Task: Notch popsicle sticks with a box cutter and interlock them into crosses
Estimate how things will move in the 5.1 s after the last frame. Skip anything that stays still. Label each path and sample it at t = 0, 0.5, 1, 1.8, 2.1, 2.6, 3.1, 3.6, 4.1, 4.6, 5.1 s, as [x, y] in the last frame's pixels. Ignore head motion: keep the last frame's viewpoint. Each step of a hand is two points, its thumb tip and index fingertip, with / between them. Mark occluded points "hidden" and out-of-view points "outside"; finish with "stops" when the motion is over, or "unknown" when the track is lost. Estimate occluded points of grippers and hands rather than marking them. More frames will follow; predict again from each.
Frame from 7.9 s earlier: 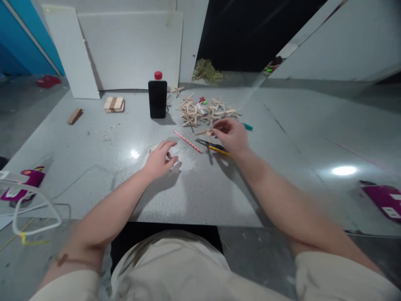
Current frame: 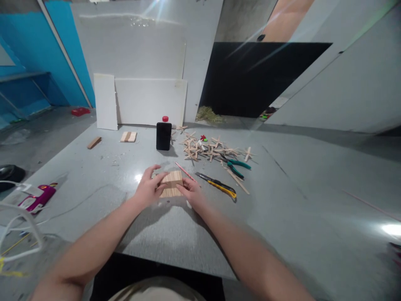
bundle of popsicle sticks: [172, 184] [172, 190] [173, 188] [173, 188] [176, 190] [174, 186] [175, 186] [174, 186] [175, 185] [174, 187] [167, 193]
left hand: [164, 184]/[167, 174] [170, 190]/[173, 191] [166, 186]/[171, 183] [168, 186]/[167, 188] [171, 190]/[170, 195] [152, 173]/[153, 178] [165, 184]/[167, 182] [165, 186]/[165, 171] [166, 185]/[168, 185] [164, 186]/[166, 189] [159, 182]/[164, 180]

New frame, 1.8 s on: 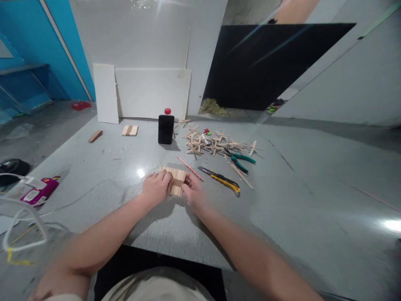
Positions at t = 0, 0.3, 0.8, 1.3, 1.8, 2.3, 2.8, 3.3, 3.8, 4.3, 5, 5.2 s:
bundle of popsicle sticks: [175, 181] [178, 183] [177, 180] [178, 179] [177, 179] [178, 179] [176, 181] [170, 187] [172, 188] [173, 190] stops
brown paper band: [177, 182] [179, 184] [175, 180] [179, 181] [179, 181] [179, 181] [178, 183] [179, 182] [179, 181] [184, 178] [232, 160] [200, 168]
left hand: [170, 181]/[169, 182] [173, 184]/[172, 189] [154, 167]/[155, 172] [167, 178]/[169, 176] [167, 180]/[167, 166] [168, 179]/[170, 179] [166, 181]/[168, 183] [161, 177]/[166, 175] [176, 198]/[176, 172] [176, 196]/[174, 169] [176, 192]/[176, 171] [177, 192]/[176, 168]
right hand: [179, 185]/[178, 178] [173, 185]/[171, 183] [177, 180]/[176, 178] [174, 185]/[174, 176] [174, 184]/[176, 174] [173, 185]/[175, 174] [173, 186]/[175, 176] [176, 186]/[178, 178] [179, 183]/[180, 179] [191, 172]/[183, 171] [249, 157]/[237, 153] [220, 163]/[205, 160]

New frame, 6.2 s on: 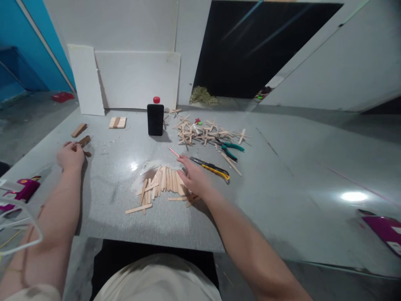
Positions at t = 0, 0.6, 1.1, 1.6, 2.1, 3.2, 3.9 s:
bundle of popsicle sticks: [164, 181] [169, 180] [172, 182] [173, 184] [167, 185] [171, 183] [167, 183]
left hand: [82, 141]/[82, 148] [151, 191]/[146, 183] [143, 189]/[146, 186] [152, 177]/[154, 171] [142, 209]/[141, 206] [142, 216]/[154, 183] [148, 201]/[150, 183]
right hand: [178, 171]/[174, 160] [203, 201]/[197, 190] [198, 196]/[194, 198] [193, 189]/[191, 190] [180, 185]/[178, 186] [186, 203]/[182, 204] [176, 182]/[176, 187]

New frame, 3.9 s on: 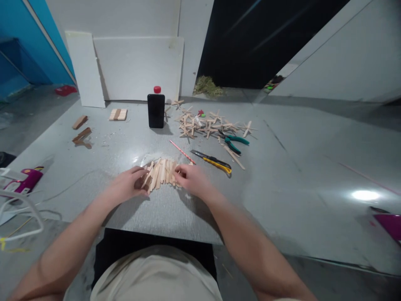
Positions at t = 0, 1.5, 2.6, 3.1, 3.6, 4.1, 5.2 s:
bundle of popsicle sticks: [162, 174] [163, 173] [176, 175] [175, 175] [169, 171] [174, 175] [172, 176]
left hand: [147, 193]/[149, 175] [147, 165]/[151, 162] [176, 191]/[174, 169] [176, 186]/[174, 168] [186, 206]/[191, 185] [181, 198]/[173, 166] [165, 169]/[174, 162]
right hand: [176, 175]/[175, 179] [174, 173]/[170, 170] [192, 172]/[189, 175] [191, 174]/[187, 171] [195, 174]/[189, 175] [187, 186]/[185, 177] [184, 199]/[171, 174]

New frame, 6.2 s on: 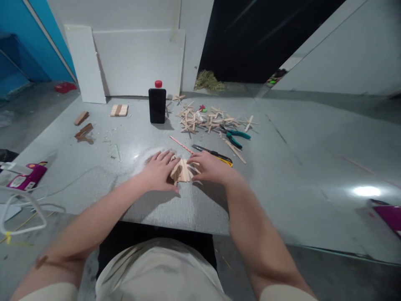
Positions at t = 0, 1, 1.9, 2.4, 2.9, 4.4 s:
bundle of popsicle sticks: [179, 171] [170, 170] [170, 164] [173, 160] [173, 155] [162, 140]
left hand: [178, 191]/[179, 158] [165, 189]/[167, 155] [180, 171]/[161, 157] [177, 172]/[166, 154] [178, 162]/[175, 156] [165, 148]/[162, 144]
right hand: [191, 180]/[185, 167] [180, 190]/[169, 162] [175, 161]/[175, 161] [181, 157]/[182, 160] [180, 156]/[182, 158] [188, 151]/[189, 153]

